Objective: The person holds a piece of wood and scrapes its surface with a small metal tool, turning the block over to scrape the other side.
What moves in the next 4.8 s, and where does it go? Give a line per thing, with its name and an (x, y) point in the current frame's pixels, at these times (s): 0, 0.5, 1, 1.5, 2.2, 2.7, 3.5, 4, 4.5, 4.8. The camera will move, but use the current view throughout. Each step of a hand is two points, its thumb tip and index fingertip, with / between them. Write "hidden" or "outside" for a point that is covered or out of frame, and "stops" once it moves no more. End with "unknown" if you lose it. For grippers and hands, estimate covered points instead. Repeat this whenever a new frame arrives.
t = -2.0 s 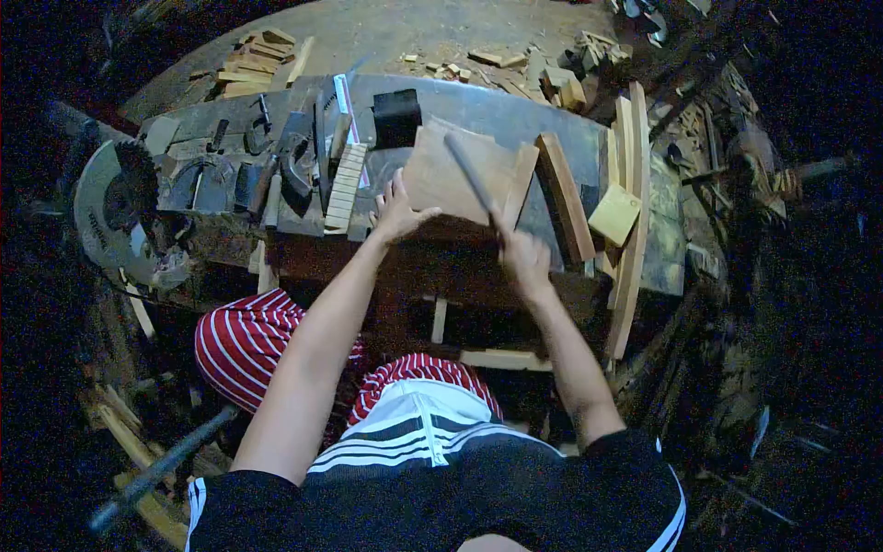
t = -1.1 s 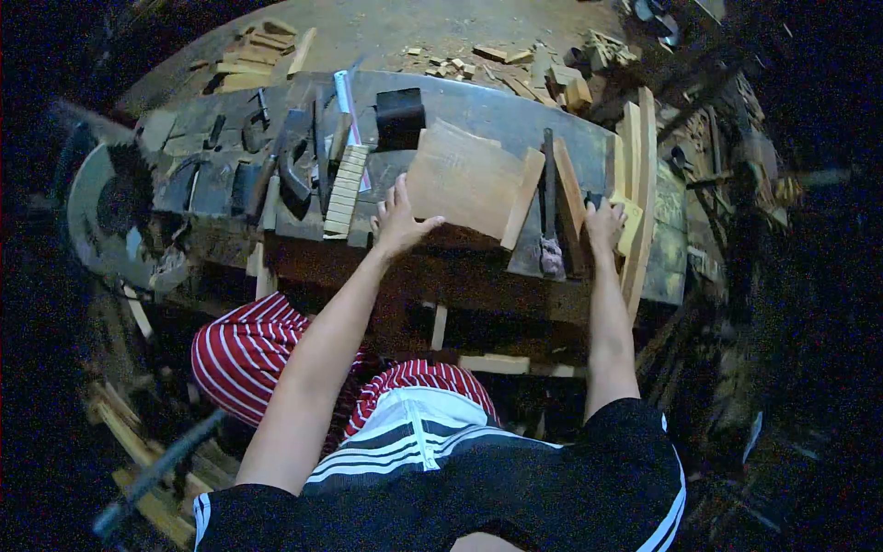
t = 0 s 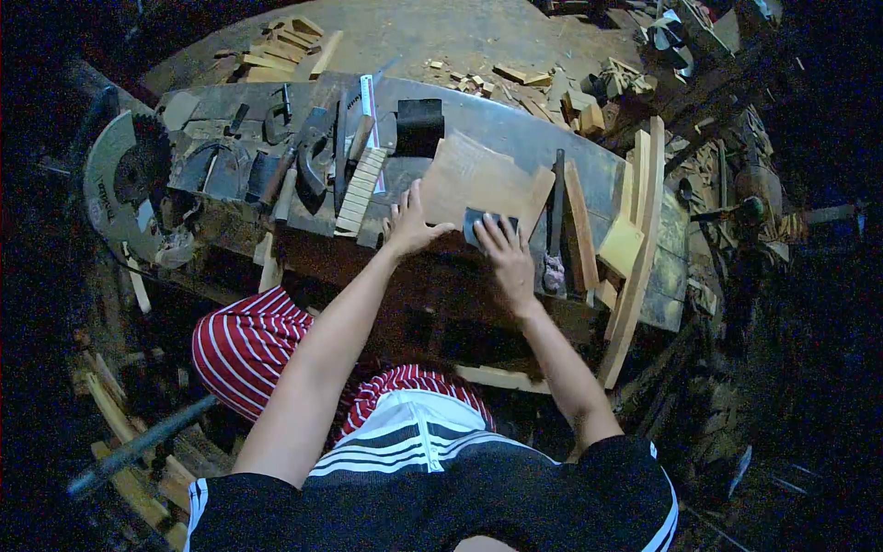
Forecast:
small dark sandpaper piece: (488, 226) (487, 234) (478, 216) hidden hidden (602, 211) stops
wide flat metal chisel: (281, 168) (281, 168) (281, 168) (281, 168) (297, 132) (411, 195) (522, 232) (521, 242) (525, 242) (531, 206)
right hand: (496, 252)/(480, 222) (491, 259)/(477, 227) (480, 240)/(469, 209) (580, 204)/(607, 186) (538, 250)/(554, 224) (459, 220)/(467, 190) (520, 266)/(525, 229) (521, 284)/(526, 242) (523, 282)/(527, 240) (526, 233)/(530, 205)

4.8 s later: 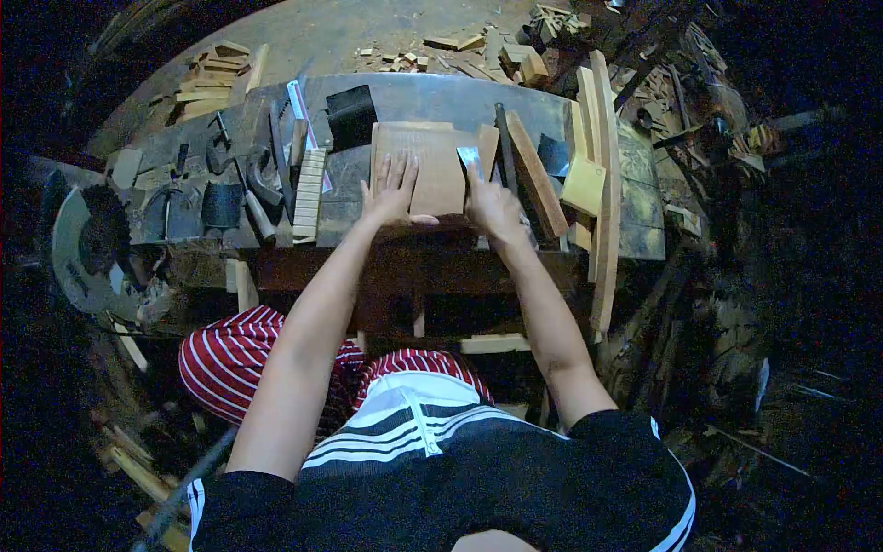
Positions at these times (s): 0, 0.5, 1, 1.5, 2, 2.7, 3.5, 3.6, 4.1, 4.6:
wide flat metal chisel: (472, 166) (472, 152) (467, 152) (459, 151) (448, 147) (448, 187) (454, 207) (451, 178) (447, 204) (435, 203)
right hand: (476, 194)/(474, 165) (471, 182)/(473, 151) (468, 181)/(470, 156) (461, 187)/(459, 158) (449, 170)/(450, 148) (467, 228)/(455, 182) (475, 249)/(463, 204) (466, 217)/(457, 176) (457, 251)/(454, 207) (445, 242)/(443, 201)

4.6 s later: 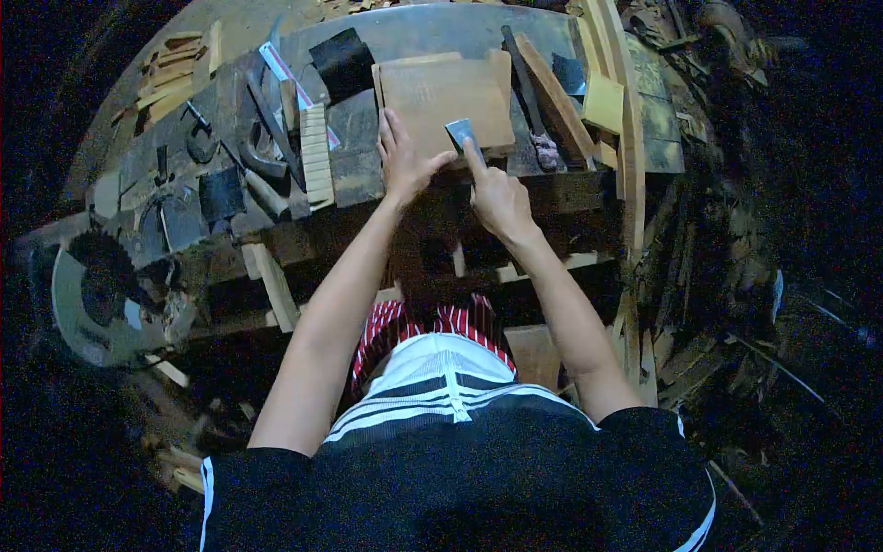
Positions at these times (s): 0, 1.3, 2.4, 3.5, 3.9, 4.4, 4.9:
wide flat metal chisel: (465, 141) (466, 130) (438, 141) (447, 140) (451, 137) (450, 137) (468, 169)
left hand: (453, 155)/(384, 110) (454, 155)/(381, 110) (437, 161)/(374, 113) (446, 169)/(389, 134) (442, 169)/(391, 133) (447, 166)/(389, 131) (457, 176)/(396, 144)
right hand: (480, 180)/(472, 137) (489, 165)/(471, 124) (466, 178)/(445, 140) (458, 173)/(452, 133) (460, 174)/(456, 136) (461, 169)/(456, 133) (492, 199)/(472, 158)

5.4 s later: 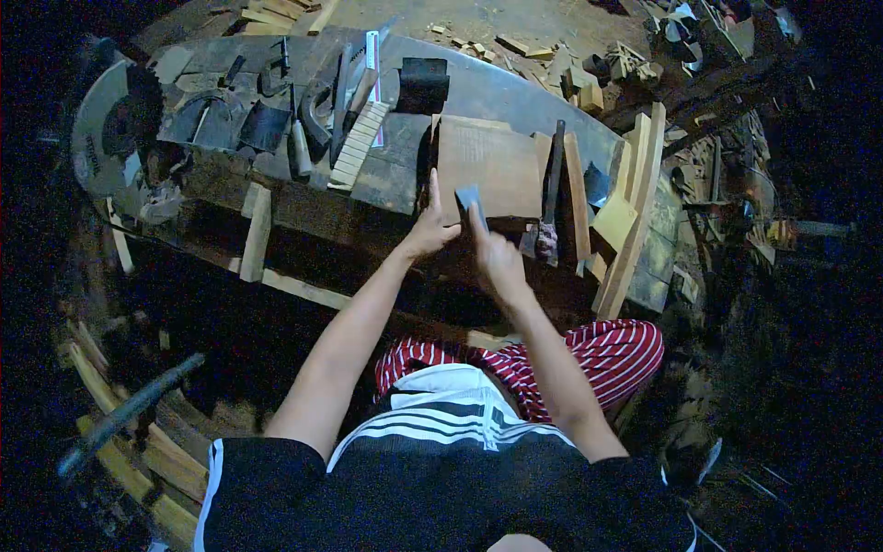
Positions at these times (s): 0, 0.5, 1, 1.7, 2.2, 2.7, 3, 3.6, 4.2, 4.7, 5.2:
wide flat metal chisel: (472, 208) (461, 182) (452, 169) (455, 189) (469, 165) (477, 142) (477, 201) (475, 203) (476, 219) (490, 218) (490, 183)
left hand: (457, 228)/(430, 169) (438, 224)/(427, 178) (435, 233)/(432, 180) (438, 231)/(430, 181) (443, 188)/(432, 168) (444, 175)/(430, 155) (446, 174)/(428, 157) (445, 174)/(430, 158) (437, 171)/(433, 157) (457, 172)/(430, 156) (461, 177)/(429, 157)
right hand: (485, 246)/(477, 202) (471, 214)/(466, 177) (464, 205)/(459, 164) (464, 226)/(458, 185) (482, 202)/(473, 160) (483, 171)/(476, 135) (492, 240)/(483, 197) (488, 243)/(479, 200) (491, 260)/(481, 214) (501, 257)/(495, 215) (502, 219)/(495, 181)

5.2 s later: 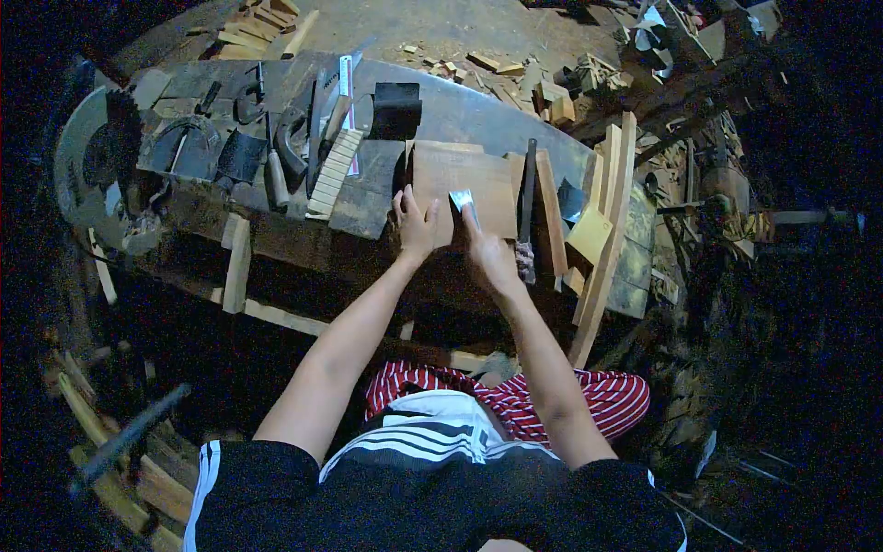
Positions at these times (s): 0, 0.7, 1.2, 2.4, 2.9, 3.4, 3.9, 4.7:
wide flat metal chisel: (465, 208) (466, 218) (473, 225) (476, 210) (472, 196) (462, 170) (483, 185) (491, 190)
left hand: (436, 202)/(404, 184) (442, 204)/(406, 184) (437, 203)/(403, 185) (438, 203)/(404, 184) (437, 202)/(405, 183) (437, 202)/(404, 183) (439, 201)/(405, 181) (310, 387)/(299, 368)
right hand: (479, 243)/(470, 205) (479, 254)/(471, 214) (487, 267)/(480, 221) (485, 240)/(479, 206) (482, 228)/(474, 195) (462, 192)/(461, 162) (483, 212)/(484, 178) (494, 220)/(493, 187)

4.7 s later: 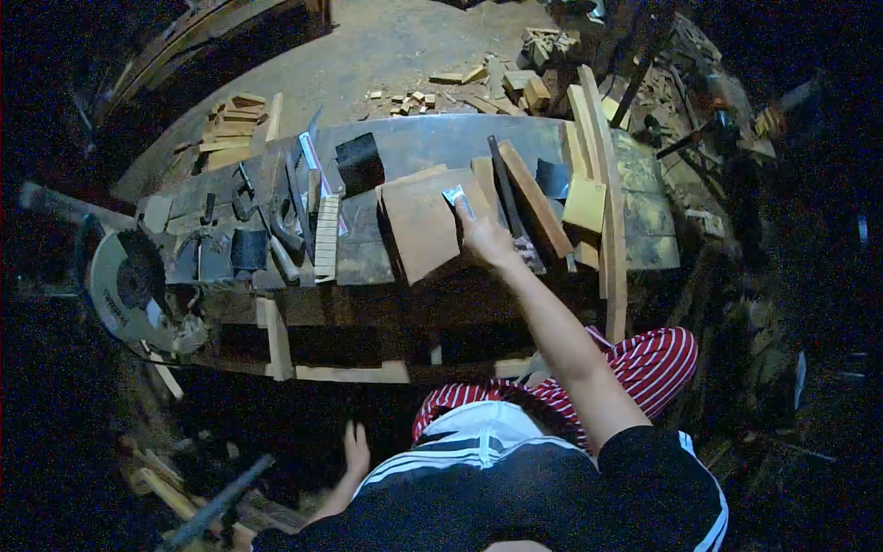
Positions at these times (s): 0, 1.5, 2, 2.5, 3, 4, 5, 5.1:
wide flat metal chisel: (459, 203) (459, 203) (461, 200) (462, 204) (470, 200) (486, 221) (482, 238) (473, 221)
left hand: (365, 428)/(353, 414) (333, 404)/(330, 395) (328, 412)/(325, 407) (330, 266)/(330, 253) unknown
right hand: (472, 229)/(462, 199) (472, 228)/(461, 196) (475, 229)/(465, 195) (475, 227)/(466, 196) (486, 223)/(475, 196) (505, 252)/(492, 216) (503, 274)/(488, 235) (493, 253)/(478, 215)

